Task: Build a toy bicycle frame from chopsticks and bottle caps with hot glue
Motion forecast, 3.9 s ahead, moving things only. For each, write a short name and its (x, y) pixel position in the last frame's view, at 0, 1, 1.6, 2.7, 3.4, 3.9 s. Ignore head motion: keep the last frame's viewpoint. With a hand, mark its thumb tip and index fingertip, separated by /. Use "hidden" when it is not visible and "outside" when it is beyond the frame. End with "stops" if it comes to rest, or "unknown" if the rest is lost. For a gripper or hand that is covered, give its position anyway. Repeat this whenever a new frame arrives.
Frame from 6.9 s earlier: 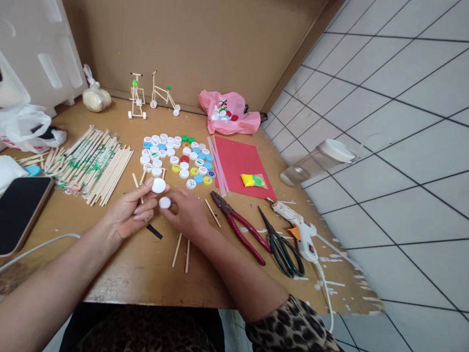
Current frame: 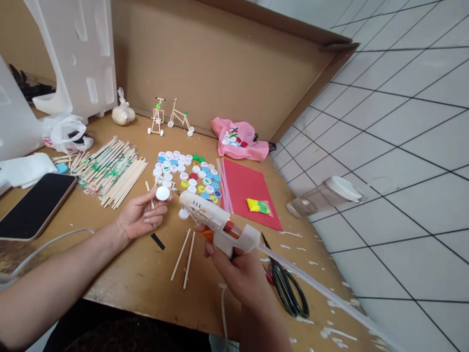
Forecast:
white hot glue gun: (218, 224) (208, 229) (207, 228) (210, 226) stops
left hand: (159, 191)/(166, 192) (164, 193)/(171, 186) (165, 193)/(170, 186) (166, 197)/(165, 190) stops
right hand: (205, 239)/(196, 226) (199, 242)/(190, 224) (200, 242)/(189, 226) (203, 241)/(192, 234) (203, 240)/(192, 234) (204, 240)/(194, 240)

